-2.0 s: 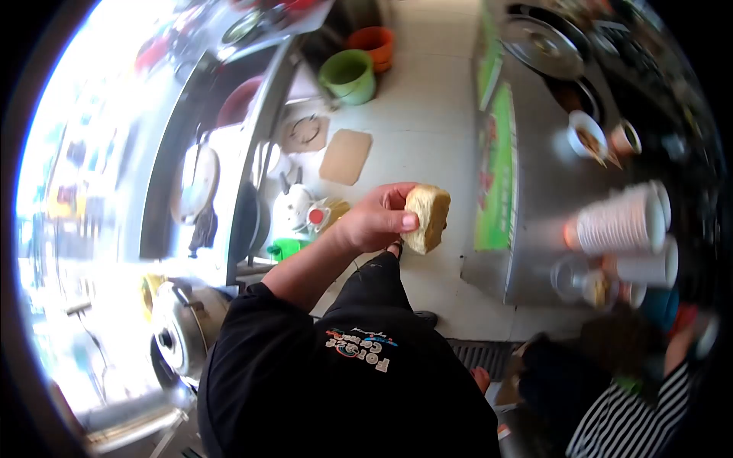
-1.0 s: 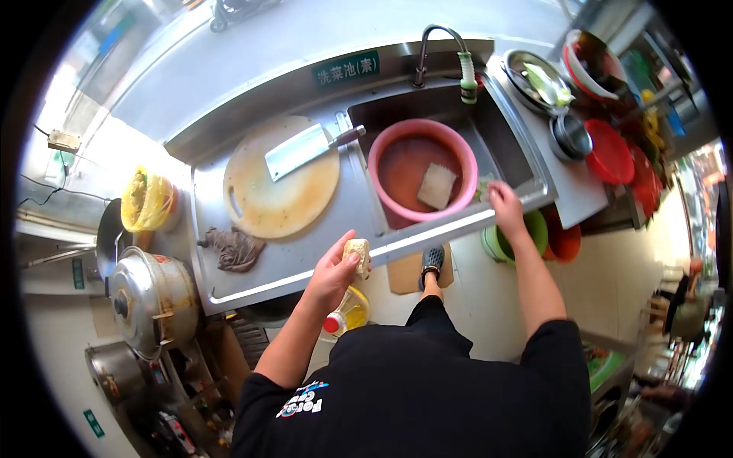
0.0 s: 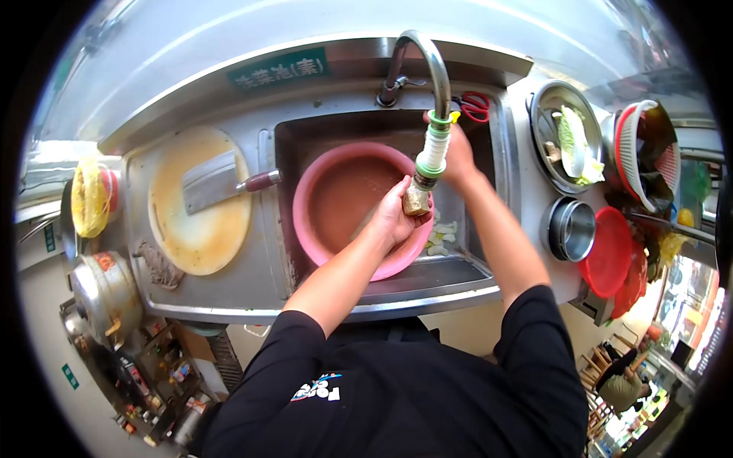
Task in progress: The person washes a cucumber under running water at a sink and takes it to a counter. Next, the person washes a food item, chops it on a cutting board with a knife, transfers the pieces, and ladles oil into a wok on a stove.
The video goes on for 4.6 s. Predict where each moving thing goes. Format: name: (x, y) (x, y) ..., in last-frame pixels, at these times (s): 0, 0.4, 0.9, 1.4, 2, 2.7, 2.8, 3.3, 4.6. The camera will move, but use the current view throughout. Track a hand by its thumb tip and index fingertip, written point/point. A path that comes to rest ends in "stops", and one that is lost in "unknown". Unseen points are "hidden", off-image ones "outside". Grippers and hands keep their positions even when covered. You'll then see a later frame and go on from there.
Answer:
pale yellow food block: (417, 203) (411, 205) (413, 209) (415, 214) (410, 225) hidden hidden hidden (201, 305)
round yellowed cutting board: (199, 200) (199, 200) (199, 200) (199, 200) (199, 200) (211, 213) (211, 220) (233, 254) (228, 261)
cleaver with dark red handle: (212, 182) (212, 182) (212, 182) (212, 182) (212, 182) (216, 200) (224, 202) (246, 234) (269, 235)
left hand: (406, 174)/(424, 181) (408, 180)/(420, 188) (401, 185)/(424, 193) (413, 187)/(429, 195) (401, 201)/(412, 209) (191, 241)/(180, 233) (194, 248)/(189, 239) (203, 283)/(210, 284) (199, 283)/(199, 267)
right hand: (424, 138)/(425, 117) (410, 194)/(408, 179) (406, 201)/(411, 191) (423, 201)/(420, 188) (424, 198)/(416, 191) (290, 196)/(282, 178) (297, 199)/(290, 182) (326, 238)/(322, 222) (311, 286)/(315, 272)

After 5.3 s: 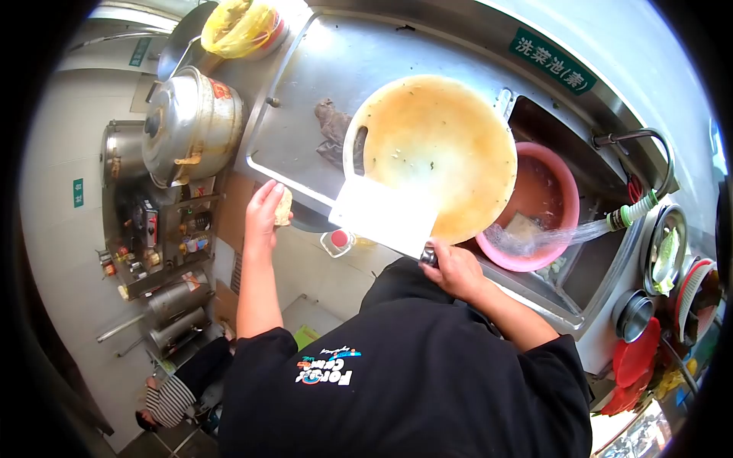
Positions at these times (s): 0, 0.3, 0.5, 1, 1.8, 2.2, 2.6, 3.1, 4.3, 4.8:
pale yellow food block: (282, 206) (282, 204) (296, 190) (337, 179) (576, 202) (615, 140) (583, 154) (519, 183) (417, 180) (428, 176)
cleaver with dark red handle: (385, 216) (373, 209) (452, 139) (445, 202) (611, 254) (619, 243) (600, 257) (559, 257) (491, 194) (469, 192)
metal faucet lever: (617, 147) (617, 147) (617, 147) (617, 147) (617, 147) (605, 130) (592, 114) (606, 137) stops
left hand: (280, 182)/(278, 178) (273, 179)/(283, 177) (285, 168)/(294, 164) (324, 157)/(334, 144) (581, 192)/(581, 193) (620, 146)/(615, 127) (604, 116)/(592, 123) (517, 149)/(518, 171) (422, 172)/(405, 154) (428, 184)/(418, 158)
right hand: (425, 261)/(433, 237) (410, 248)/(420, 235) (452, 192)/(466, 187) (458, 248)/(471, 239) (578, 278)/(579, 269) (586, 265)/(587, 256) (571, 281)/(564, 281) (540, 287)/(535, 294) (494, 241)/(489, 233) (479, 240)/(478, 224)

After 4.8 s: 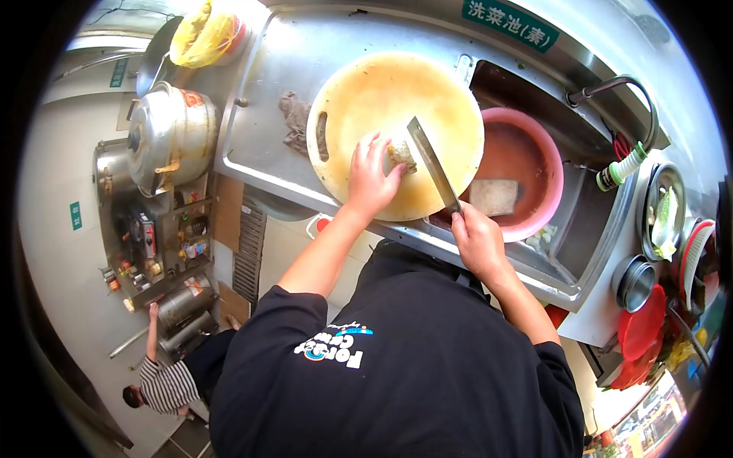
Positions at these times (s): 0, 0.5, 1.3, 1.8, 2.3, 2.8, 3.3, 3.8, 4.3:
pale yellow food block: (399, 155) (400, 159) (402, 156) (393, 163) (389, 167) (389, 166) (348, 150) stops
cleaver with dark red handle: (434, 164) (420, 170) (410, 147) (392, 142) (409, 166) (392, 133) (422, 160) (433, 140) (442, 162)
left hand: (401, 162)/(387, 138) (403, 166)/(399, 146) (402, 167)/(398, 147) (400, 164)/(400, 143) (401, 166)/(397, 148) (394, 172)/(384, 150) (408, 159)/(411, 154) stops
right hand: (457, 213)/(455, 197) (449, 220)/(450, 210) (443, 198)/(447, 197) (427, 187)/(429, 187) (445, 216)/(449, 216) (425, 178)/(428, 179) (461, 202)/(464, 198) (459, 187)/(462, 189) (472, 216)/(473, 211)

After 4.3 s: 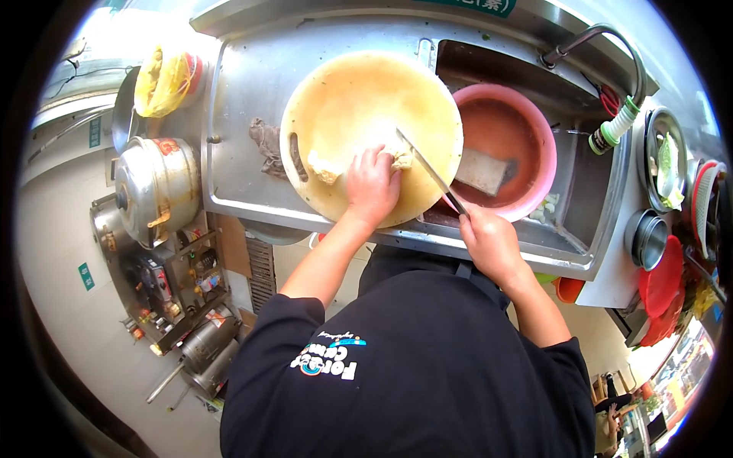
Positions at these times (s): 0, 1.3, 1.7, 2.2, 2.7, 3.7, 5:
cleaver with dark red handle: (425, 166) (388, 158) (387, 167) (426, 170) (424, 174) (439, 172) hidden
handful of chopped food pieces: (397, 157) (396, 167) (395, 171) (378, 180) (395, 162) (370, 184) hidden
left hand: (397, 166)/(392, 157) (388, 179)/(387, 174) (387, 187)/(384, 179) (388, 184)/(377, 169) (423, 160)/(401, 140) (356, 148)/(360, 147) (345, 312)/(351, 316)
right hand: (465, 216)/(466, 211) (432, 197)/(437, 197) (436, 214)/(441, 213) (461, 212)/(465, 220) (433, 211)/(435, 221) (468, 216)/(463, 208) (362, 344)/(354, 346)

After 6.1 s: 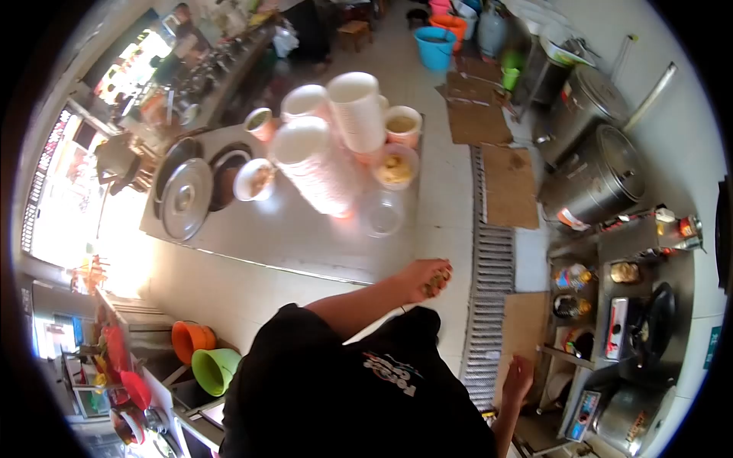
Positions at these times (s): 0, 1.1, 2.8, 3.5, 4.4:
handful of chopped food pieces: (435, 282) (422, 89) (227, 38) hidden hidden
left hand: (443, 260)/(442, 269) (411, 76)/(415, 77) (222, 35)/(225, 35) (226, 37)/(224, 39) (365, 15)/(366, 19)
right hand: (512, 358)/(511, 355) (529, 202)/(533, 204) (366, 52)/(366, 55) (350, 52)/(350, 55) (375, 119)/(372, 121)

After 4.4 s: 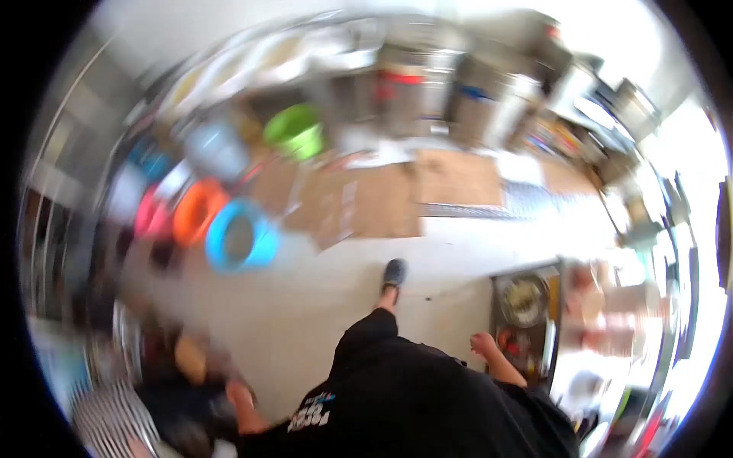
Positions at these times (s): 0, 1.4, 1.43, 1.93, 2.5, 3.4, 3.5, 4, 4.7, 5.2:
metal spatula with wooden handle: hidden (597, 73) (597, 73) (601, 76) (605, 75) (603, 79) (604, 79) (611, 83) (617, 77) (617, 77)
small steel oil pot: hidden (546, 10) (546, 10) (546, 10) (546, 10) (544, 24) (555, 28) (606, 80) (610, 144) (603, 145)
left hand: (236, 378)/(242, 375) (522, 128)/(520, 130) (530, 125)/(528, 128) (576, 98)/(572, 99) (562, 26)/(561, 30) (542, 25)/(540, 26) (552, 30)/(551, 32) (602, 88)/(601, 91) (612, 167)/(610, 169) (605, 169)/(602, 170)
right hand: (473, 335)/(474, 339) (605, 155)/(602, 156) (607, 149)/(605, 150) (608, 89)/(603, 94) (609, 99)/(607, 92) (608, 106)/(606, 106) (608, 103)/(606, 103) (613, 100)/(612, 98) (549, 98)/(543, 94) (551, 99)/(546, 97)

